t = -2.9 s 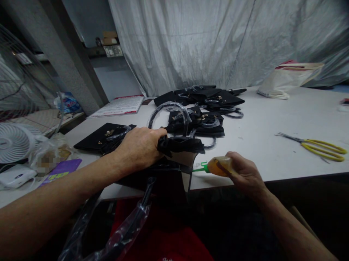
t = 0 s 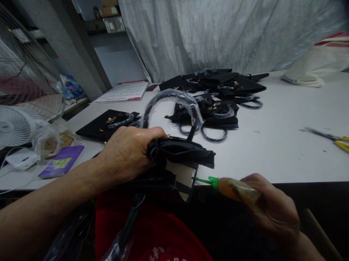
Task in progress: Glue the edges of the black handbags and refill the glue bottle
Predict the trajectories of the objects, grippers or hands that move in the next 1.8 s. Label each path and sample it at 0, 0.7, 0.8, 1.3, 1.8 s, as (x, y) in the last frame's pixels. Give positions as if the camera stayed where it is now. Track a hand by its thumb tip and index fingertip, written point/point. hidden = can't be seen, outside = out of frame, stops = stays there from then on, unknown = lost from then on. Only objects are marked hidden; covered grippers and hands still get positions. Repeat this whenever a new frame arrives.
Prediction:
black handbag with plastic-wrapped handles: (162, 166) (164, 170) (164, 169) (162, 173) (161, 180)
amber squeeze glue bottle: (237, 191) (239, 199) (238, 204) (239, 204) (242, 205)
green nozzle cap: (213, 183) (213, 189) (210, 195) (211, 194) (213, 197)
left hand: (158, 152)/(164, 145) (157, 154)/(165, 148) (157, 154)/(164, 149) (157, 155)/(164, 149) (154, 158)/(164, 151)
right hand: (240, 196)/(237, 193) (240, 199)/(237, 197) (239, 204)/(237, 203) (242, 206)/(240, 206) (239, 202)/(240, 201)

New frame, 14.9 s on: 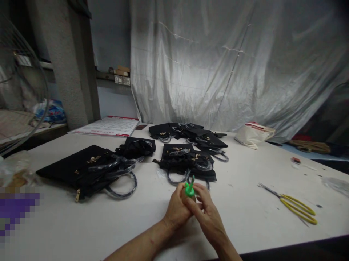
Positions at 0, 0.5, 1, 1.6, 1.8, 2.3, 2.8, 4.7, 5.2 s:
amber squeeze glue bottle: (188, 201) (185, 203) (186, 201) (192, 200) (197, 200) (189, 200) (178, 195) (192, 206) (189, 204)
green nozzle cap: (189, 189) (190, 190) (191, 190) (200, 184) (207, 182) (193, 188) (183, 185) (193, 197) (200, 198)
left hand: (202, 206)/(192, 191) (196, 201)/(189, 199) unknown

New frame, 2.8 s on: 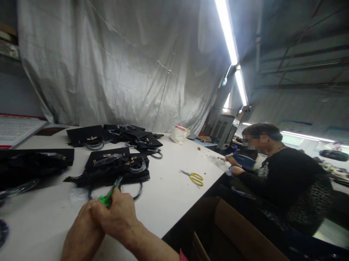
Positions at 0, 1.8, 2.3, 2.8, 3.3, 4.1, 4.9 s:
amber squeeze glue bottle: (100, 214) (110, 221) (109, 221) (108, 220) (107, 220) (111, 227) (115, 237)
green nozzle cap: (106, 199) (113, 210) (120, 208) (108, 234) (116, 207) (113, 211) (134, 200)
right hand: (96, 202)/(106, 200) (98, 230)/(112, 224) (109, 225)/(116, 209) outside/(91, 231) (109, 214)/(118, 212) (120, 222)/(113, 201) (127, 215)/(126, 207)

